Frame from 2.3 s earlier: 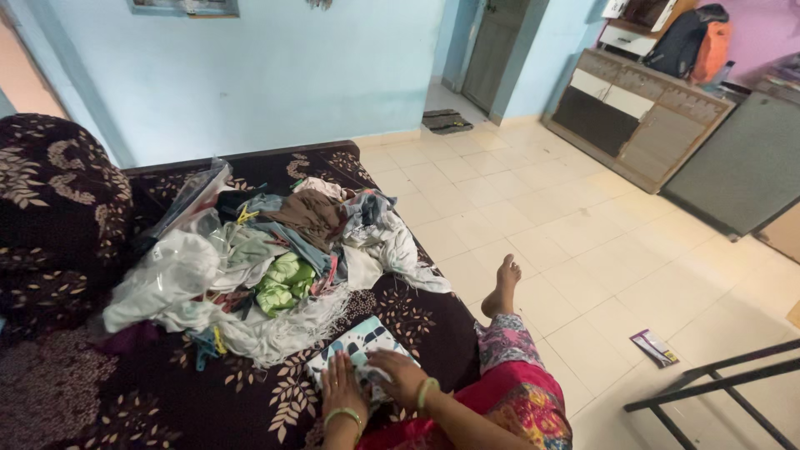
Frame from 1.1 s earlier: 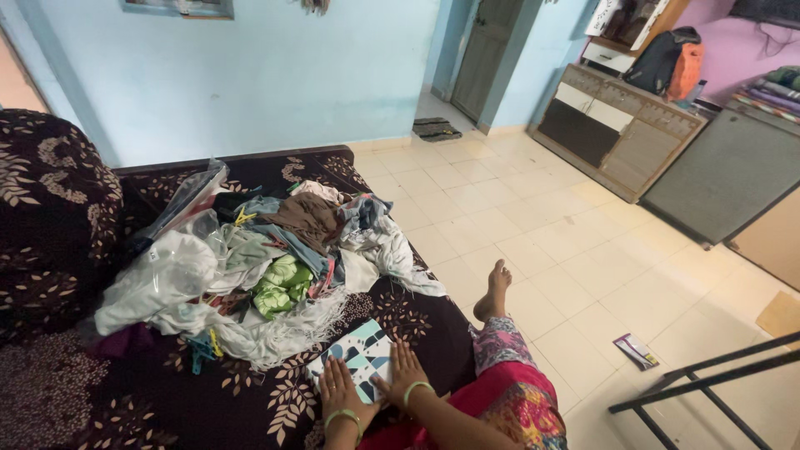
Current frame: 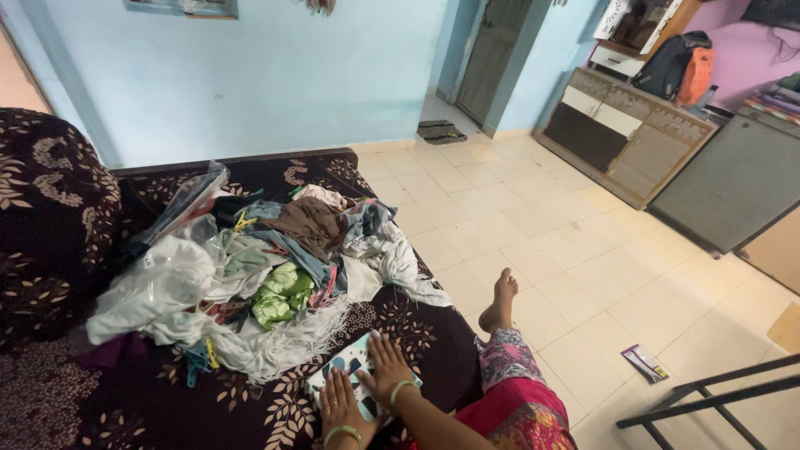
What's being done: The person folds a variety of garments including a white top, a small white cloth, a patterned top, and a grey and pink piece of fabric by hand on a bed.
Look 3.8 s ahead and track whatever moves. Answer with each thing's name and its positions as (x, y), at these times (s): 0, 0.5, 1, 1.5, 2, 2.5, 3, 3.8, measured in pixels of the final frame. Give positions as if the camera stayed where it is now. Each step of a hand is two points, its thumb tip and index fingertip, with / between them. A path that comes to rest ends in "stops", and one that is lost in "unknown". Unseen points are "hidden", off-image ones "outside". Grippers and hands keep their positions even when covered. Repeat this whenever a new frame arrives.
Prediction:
left hand: (388, 413)/(340, 370) (379, 418)/(327, 383) (327, 388)/(312, 397) (321, 395)/(303, 395) (363, 410)/(342, 374) (372, 403)/(334, 370) (373, 406)/(334, 370) (385, 412)/(342, 368)
right hand: (358, 372)/(370, 338) (385, 394)/(408, 361) (385, 399)/(408, 364) (386, 397)/(408, 363) (336, 414)/(335, 377) (353, 373)/(362, 339) (374, 393)/(399, 360) (344, 373)/(350, 344)

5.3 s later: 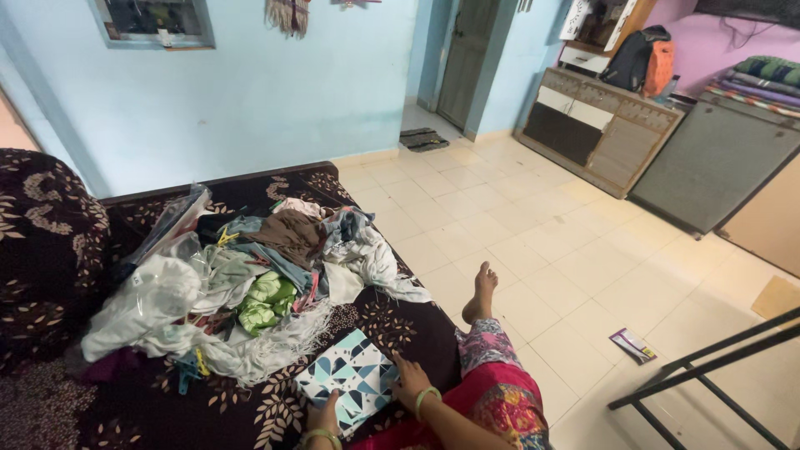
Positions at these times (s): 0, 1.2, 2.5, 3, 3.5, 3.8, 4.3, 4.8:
teal and white geometric patterned cloth: (349, 379) outside outside outside stops
left hand: (338, 378)/(322, 394) outside outside outside outside outside outside outside
right hand: (386, 382)/(395, 348) (375, 417)/(377, 389) (379, 436)/(374, 402) (379, 441)/(373, 407) (386, 435)/(378, 408) (380, 436)/(375, 408) (389, 445)/(386, 414) (393, 429)/(392, 400)

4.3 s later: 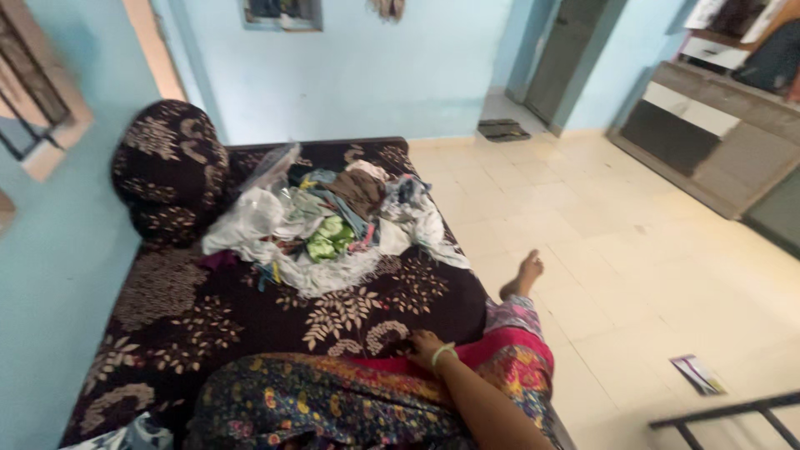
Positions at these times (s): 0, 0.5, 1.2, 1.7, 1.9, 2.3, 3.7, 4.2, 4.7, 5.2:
small white cloth: (394, 238) (394, 238) (394, 238) (394, 238) (394, 238) (383, 228) (420, 325) (404, 364) (385, 369) (393, 372)
grey and pink fabric: hidden hidden hidden hidden hidden hidden (377, 316) (384, 337) hidden hidden
left hand: (330, 379)/(349, 373) (387, 360)/(410, 356) (307, 272)/(316, 277) (323, 277)/(330, 279) (324, 272)/(331, 276) (325, 274)/(331, 280) (379, 359)/(378, 353) (384, 387)/(374, 386) (332, 339)/(331, 332) (335, 343)/(314, 324)
right hand: (401, 355)/(405, 333) (407, 344)/(411, 324) (392, 332)/(403, 307) (367, 279)/(379, 262) (359, 246)/(370, 236) (373, 229)/(378, 224) (389, 358)/(391, 349) (422, 383)/(419, 377) (447, 381)/(447, 376) (492, 388)/(491, 386)

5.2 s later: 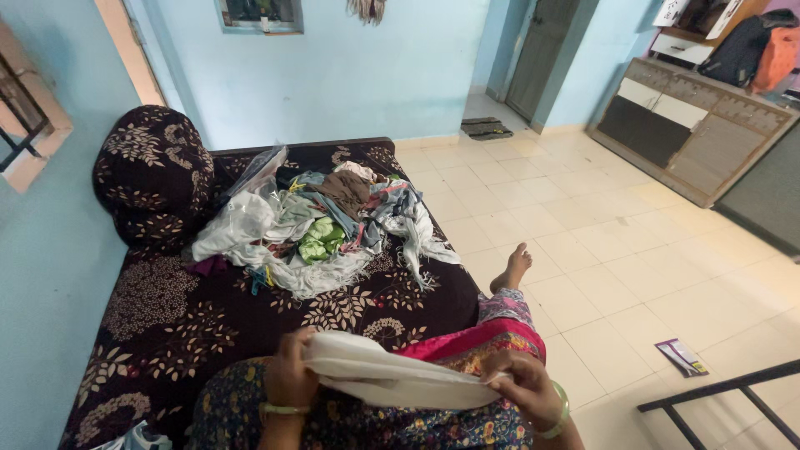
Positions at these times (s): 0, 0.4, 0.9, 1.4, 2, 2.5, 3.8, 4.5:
small white cloth: (394, 375) (381, 361) (381, 409) (382, 347) (372, 404) (366, 343) (303, 379) (303, 379)
grey and pink fabric: hidden hidden (390, 344) (408, 350) (430, 359) (415, 376) (393, 341) (363, 341)
left hand: (335, 349)/(313, 332) (236, 356)/(230, 339) (220, 356)/(219, 337) (257, 292)/(267, 283) (238, 319)/(232, 302) (351, 324)/(310, 297) (363, 348)/(357, 332) (341, 337)/(348, 328)
right hand: (493, 383)/(492, 381) (530, 353)/(526, 352) (637, 392)/(635, 395) (527, 266)/(523, 263) (650, 424)/(651, 427) (460, 282)/(462, 259) (421, 319)/(418, 319) (392, 341)/(394, 323)

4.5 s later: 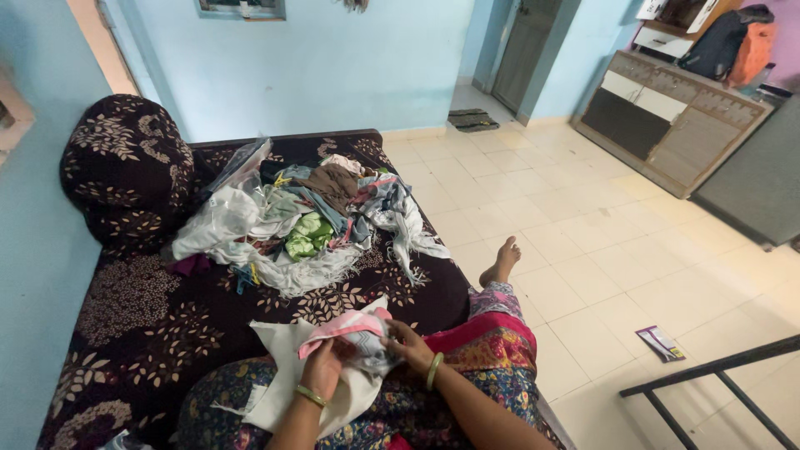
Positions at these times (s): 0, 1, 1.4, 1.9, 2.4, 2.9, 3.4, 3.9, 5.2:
small white cloth: (295, 378) (295, 378) (295, 378) (295, 378) (295, 378) (295, 378) (295, 378) (295, 378) (308, 364)
grey and pink fabric: (355, 337) (355, 338) (353, 338) (356, 340) (363, 342) (344, 340) (358, 348) (344, 342) (416, 401)
light blue clothespin: hidden hidden hidden hidden hidden (408, 307) (287, 319) (197, 291) (197, 291)
left hand: (332, 333)/(339, 324) (318, 336)/(331, 329) (321, 334)/(332, 324) (323, 335)/(338, 329) (333, 340)/(344, 333) (272, 336)/(285, 341) (315, 320)/(319, 327) (317, 317)/(324, 316) (359, 362)/(356, 359)
right hand: (385, 337)/(386, 318) (385, 347)/(377, 339) (370, 353)/(362, 346) (358, 372)/(359, 352) (360, 374)/(368, 343) (402, 317)/(391, 306) (282, 327)/(282, 323) (318, 321)/(318, 306) (411, 374)/(407, 345)

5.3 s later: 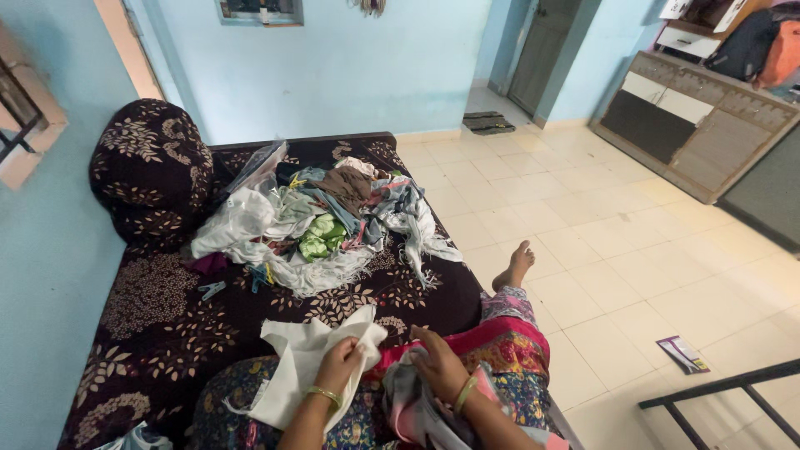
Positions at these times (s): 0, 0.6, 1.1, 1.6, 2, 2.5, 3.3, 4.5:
small white cloth: (314, 363) (375, 336) (393, 367) (371, 217) (364, 261) (365, 284) stops
left hand: (365, 349)/(367, 348) (306, 360)/(309, 332) (290, 345)/(298, 340) (279, 203)/(281, 192) (295, 285)/(298, 282) (301, 325)/(301, 326) (323, 336)/(320, 304) (321, 346)/(320, 306)
right hand: (412, 358)/(413, 330) (466, 333)/(454, 308) (490, 324)/(474, 313) (489, 202)/(481, 196) (451, 289)/(445, 282) (435, 319)/(434, 317) (326, 321)/(326, 297) (361, 306)/(371, 280)

